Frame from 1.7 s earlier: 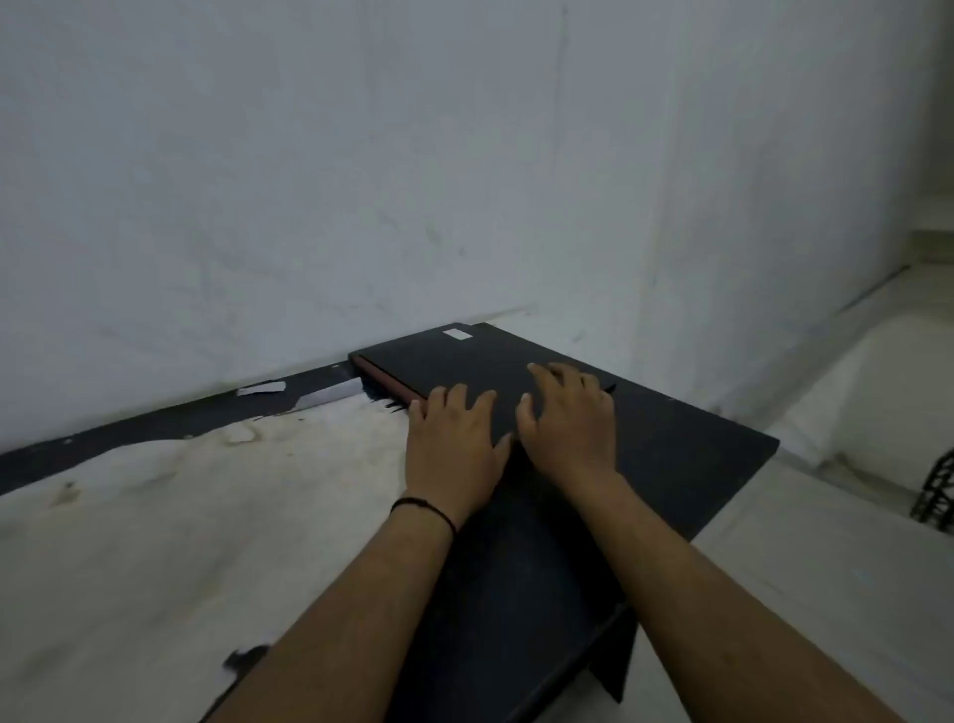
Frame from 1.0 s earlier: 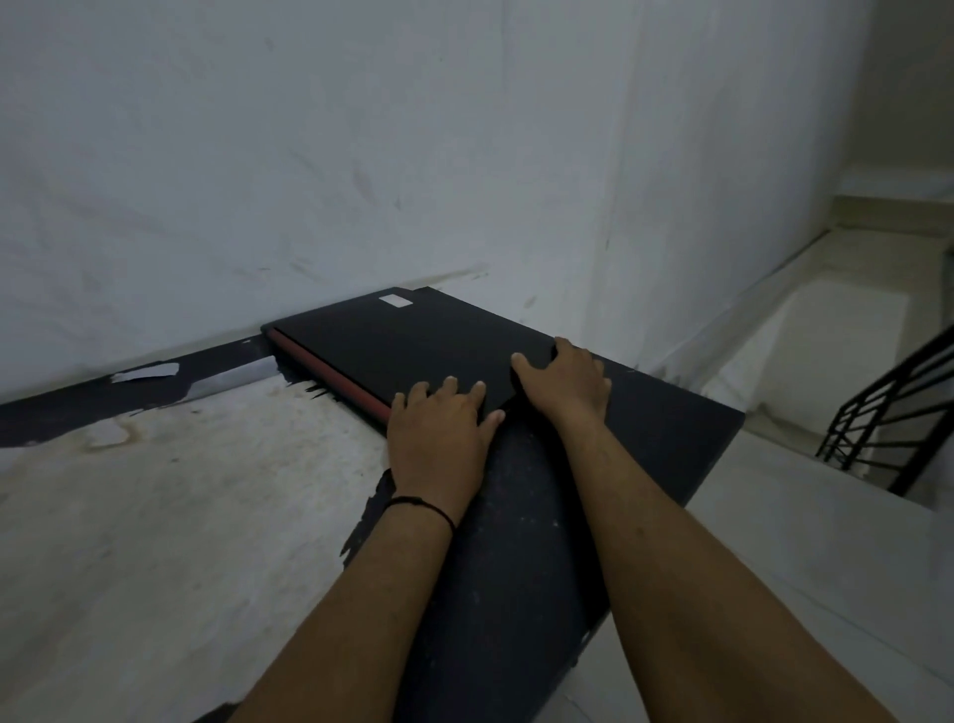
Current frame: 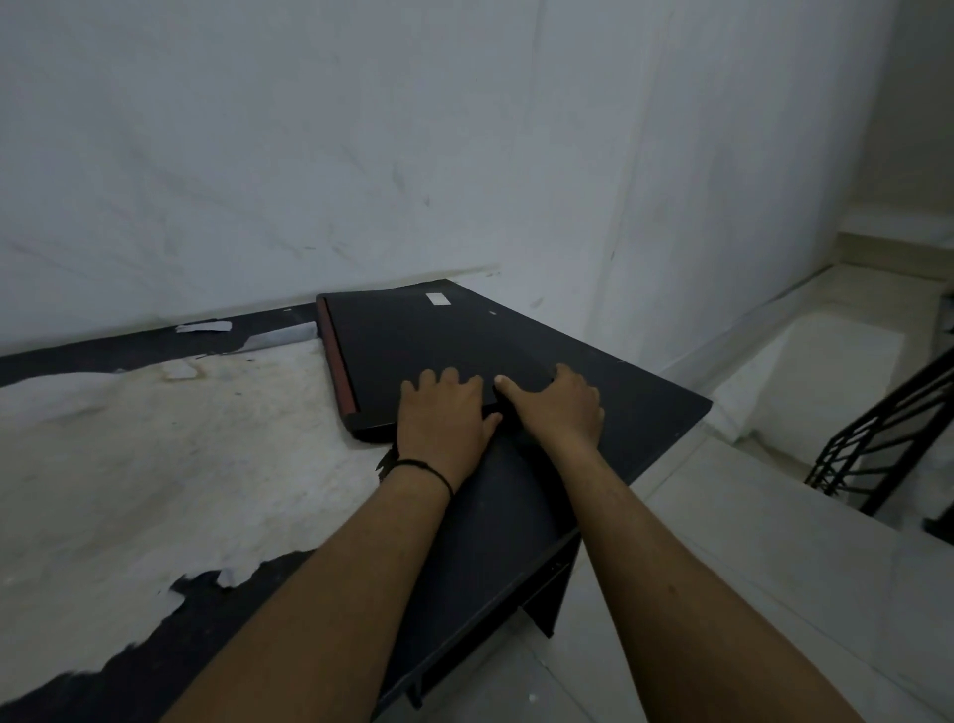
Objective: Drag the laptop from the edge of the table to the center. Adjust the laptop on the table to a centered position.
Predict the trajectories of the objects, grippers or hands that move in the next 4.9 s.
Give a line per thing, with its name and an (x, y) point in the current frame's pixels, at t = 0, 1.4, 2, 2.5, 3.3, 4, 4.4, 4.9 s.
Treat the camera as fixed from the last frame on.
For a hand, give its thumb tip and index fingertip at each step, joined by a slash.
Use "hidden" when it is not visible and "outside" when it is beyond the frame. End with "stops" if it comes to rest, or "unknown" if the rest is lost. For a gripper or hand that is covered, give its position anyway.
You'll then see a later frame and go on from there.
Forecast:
black laptop with red hinge: (422, 350) (393, 375) (345, 396) (340, 396) (329, 401) (352, 448) stops
left hand: (497, 412)/(475, 380) (521, 452)/(475, 393) (426, 504)/(420, 429) (473, 435)/(447, 389) (493, 405)/(461, 373) (497, 473)/(470, 408) (458, 457)/(466, 400) (462, 460)/(467, 407)
right hand: (501, 372)/(554, 373) (497, 379)/(495, 396) (457, 418)/(460, 464) (472, 371)/(490, 379) (479, 342)/(509, 335) (542, 402)/(559, 388) (584, 421)/(573, 387) (544, 445)/(545, 383)

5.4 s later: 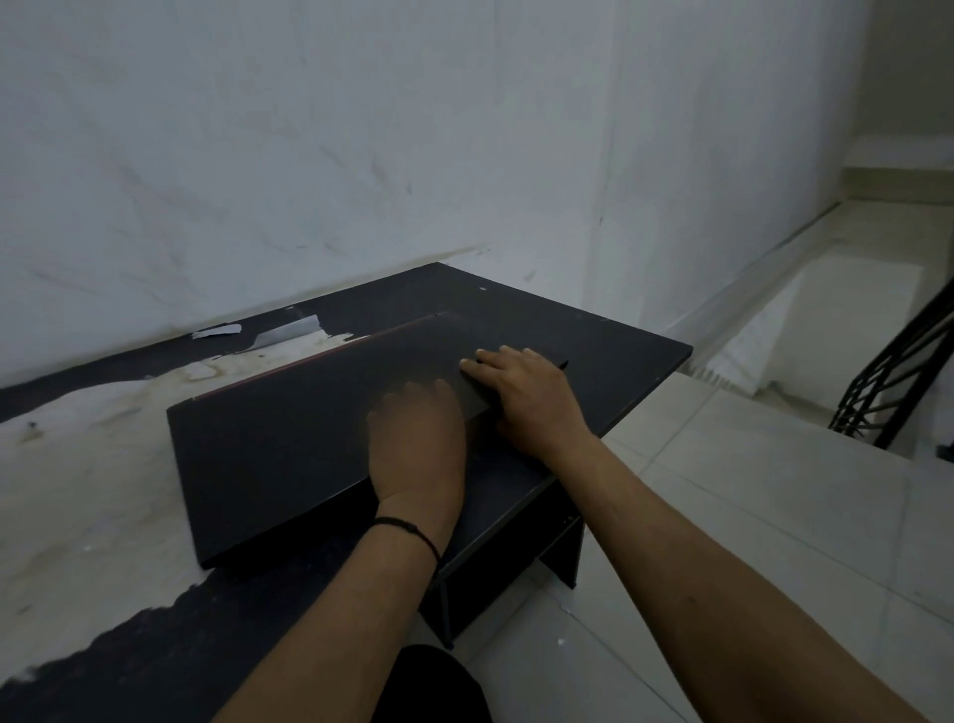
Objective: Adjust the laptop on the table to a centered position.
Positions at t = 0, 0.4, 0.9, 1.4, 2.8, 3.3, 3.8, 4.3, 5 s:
black laptop with red hinge: (358, 414) (335, 397) outside outside outside outside outside outside outside
left hand: (437, 421)/(435, 371) (377, 416)/(391, 351) (70, 538)/(94, 416) outside/(15, 479) outside outside outside outside outside
right hand: (494, 404)/(466, 356) (481, 408)/(444, 366) (243, 457)/(192, 422) (167, 516)/(111, 475) (79, 595)/(126, 513) (107, 604)/(228, 470) (134, 645)/(218, 510) (129, 702)/(214, 562) (95, 677)/(118, 618)

